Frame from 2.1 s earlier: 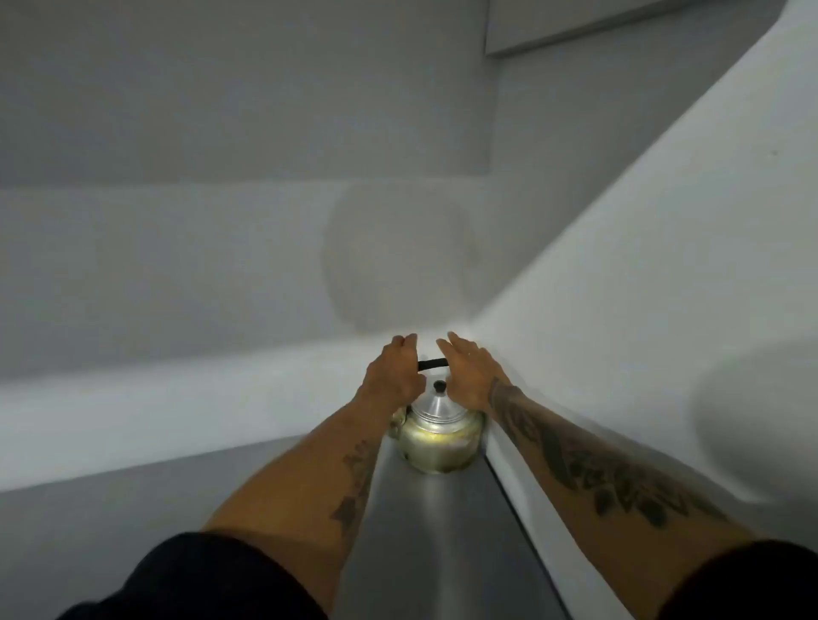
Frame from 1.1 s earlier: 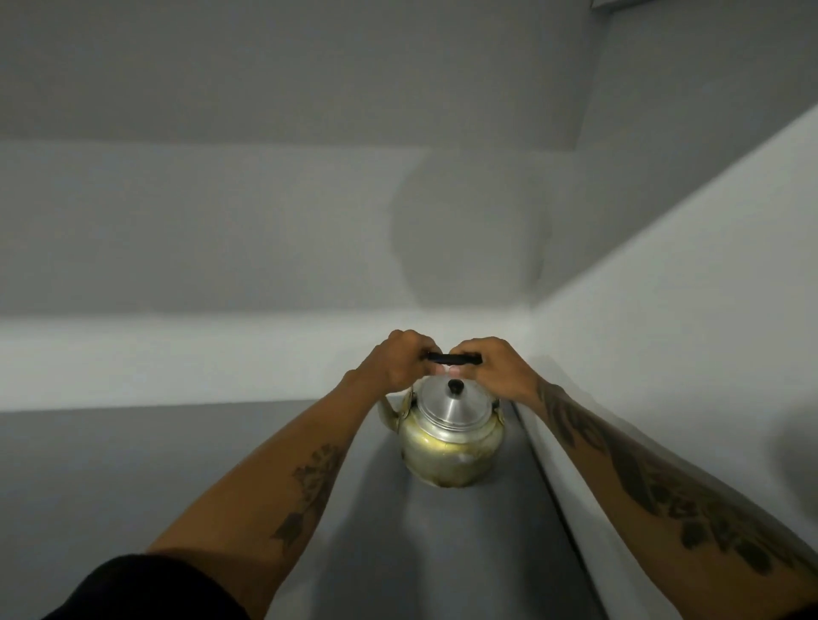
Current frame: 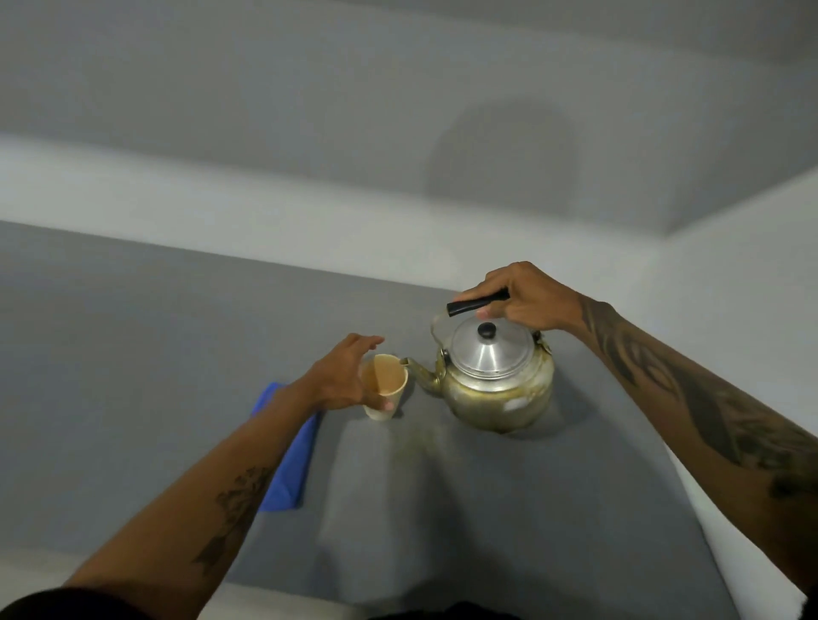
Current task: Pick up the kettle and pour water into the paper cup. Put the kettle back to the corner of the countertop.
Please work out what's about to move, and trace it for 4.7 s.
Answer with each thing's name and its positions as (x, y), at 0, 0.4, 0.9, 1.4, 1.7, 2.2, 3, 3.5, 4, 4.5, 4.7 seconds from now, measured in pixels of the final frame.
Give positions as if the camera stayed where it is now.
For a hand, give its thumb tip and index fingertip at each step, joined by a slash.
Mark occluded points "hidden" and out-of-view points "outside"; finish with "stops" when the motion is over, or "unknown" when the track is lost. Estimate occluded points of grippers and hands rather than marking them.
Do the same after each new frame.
metal kettle with black handle: (496, 376) (497, 376) (504, 371) (513, 367) (514, 364) (515, 363) (519, 359) (513, 364) (498, 378) (523, 361) (541, 357)
left hand: (393, 405)/(382, 338) (388, 402)/(379, 356) (389, 401)/(381, 356) (387, 402)/(381, 357) (387, 402)/(381, 357) (387, 402)/(381, 357) (386, 401)/(381, 358) (387, 404)/(381, 358) (409, 360)/(402, 298) (529, 284)/(524, 278) (558, 278)/(555, 274)
right hand: (479, 314)/(457, 297) (469, 313)/(444, 299) (460, 306)/(436, 295) (464, 303)/(441, 294) (463, 302)/(440, 293) (461, 299)/(438, 292) (458, 297)/(437, 289) (464, 300)/(440, 292) (497, 310)/(499, 307) (543, 286)/(544, 281) (570, 281)/(574, 277)

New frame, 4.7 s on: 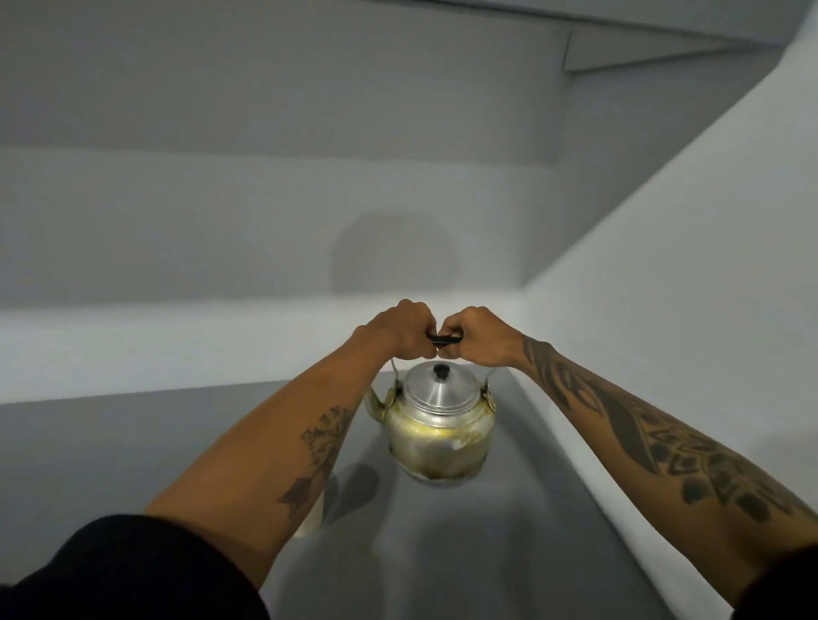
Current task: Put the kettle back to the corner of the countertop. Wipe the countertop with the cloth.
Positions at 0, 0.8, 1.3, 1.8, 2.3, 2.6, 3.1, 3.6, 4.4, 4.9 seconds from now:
metal kettle with black handle: (440, 424) (488, 380) (485, 377) (488, 379) (487, 378) (489, 370) stops
folded blue cloth: (197, 618) (197, 618) (197, 618) (197, 618) (197, 618) (197, 618) (197, 618) (197, 618) outside (303, 589)
left hand: (431, 353)/(428, 351) (495, 325)/(488, 321) (497, 326)/(488, 322) (498, 326)/(491, 322) (494, 323)/(486, 307) (471, 312)/(460, 283) (335, 390)/(307, 345) (173, 614)/(135, 565) outside outside/(277, 617)
right hand: (442, 354)/(445, 350) (499, 322)/(502, 322) (498, 326)/(495, 322) (500, 328)/(496, 321) (500, 325)/(493, 313) (486, 300)/(484, 282) (339, 360)/(338, 328) (139, 540)/(149, 498) (179, 574)/(189, 555) (329, 548)/(333, 534)

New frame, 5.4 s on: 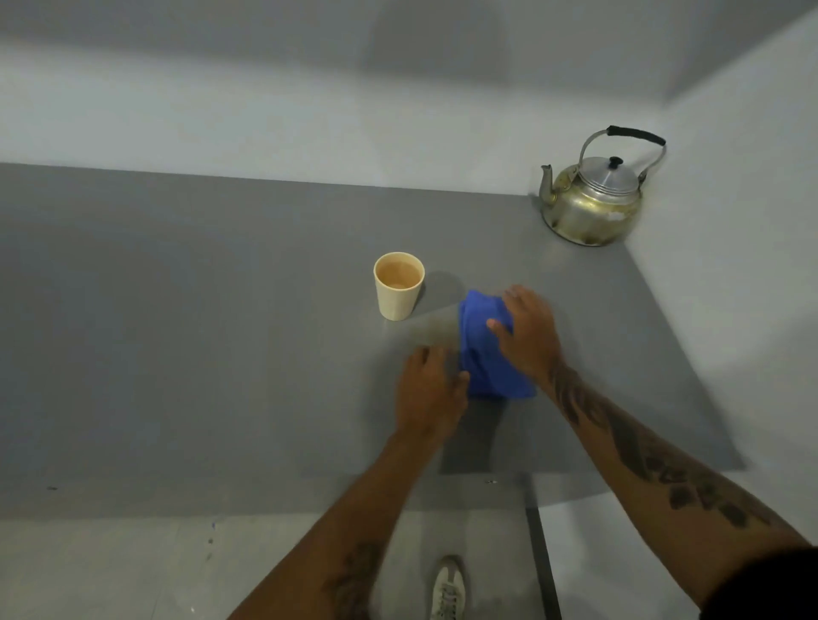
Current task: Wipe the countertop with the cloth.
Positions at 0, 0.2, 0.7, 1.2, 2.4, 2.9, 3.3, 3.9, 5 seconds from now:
folded blue cloth: (489, 346) (487, 344) (444, 387) (380, 389) (391, 384) (436, 364) (435, 356) (425, 377) (474, 360)
left hand: (463, 375)/(452, 355) (345, 364)/(343, 344) (286, 362)/(279, 341) (286, 363)/(280, 343) (287, 362)/(279, 340) (287, 363)/(280, 341) (288, 364)/(280, 342) (287, 363)/(280, 341) (486, 420)/(459, 419)
right hand: (492, 325)/(505, 307) (484, 340)/(494, 338) (440, 391)/(441, 354) (371, 395)/(375, 357) (383, 391)/(389, 353) (422, 368)/(437, 340) (417, 359)/(430, 325) (414, 385)/(420, 347) (462, 329)/(471, 306)

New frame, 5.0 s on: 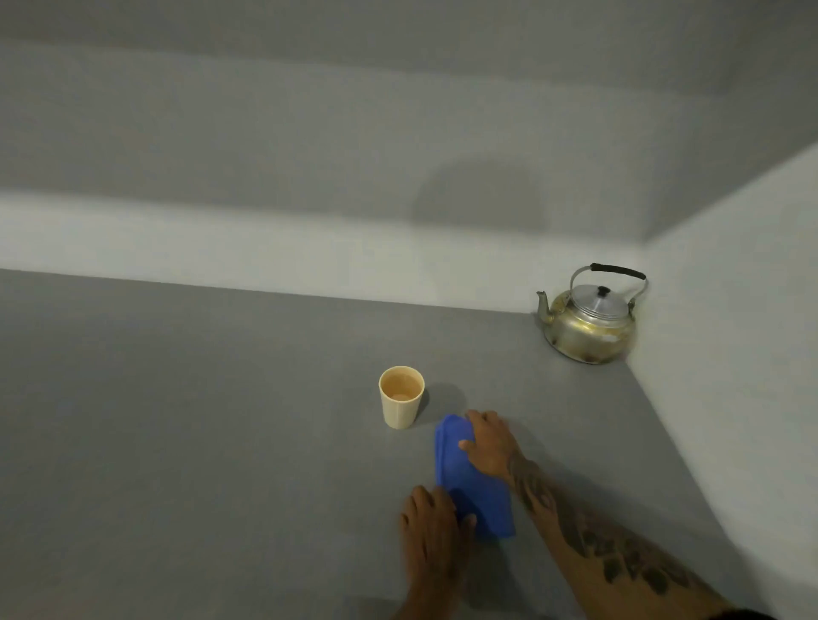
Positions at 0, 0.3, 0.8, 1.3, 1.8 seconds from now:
folded blue cloth: (472, 477) (474, 475) (431, 462) (278, 456) (269, 473)
left hand: (481, 545)/(455, 542) (479, 527)/(444, 500) (437, 500)/(418, 485) (287, 508)/(270, 489) (259, 520)/(233, 495)
right hand: (463, 443)/(474, 419) (468, 435)/(477, 428) (434, 432)/(430, 423) (301, 415)/(287, 399) (274, 415)/(278, 411)

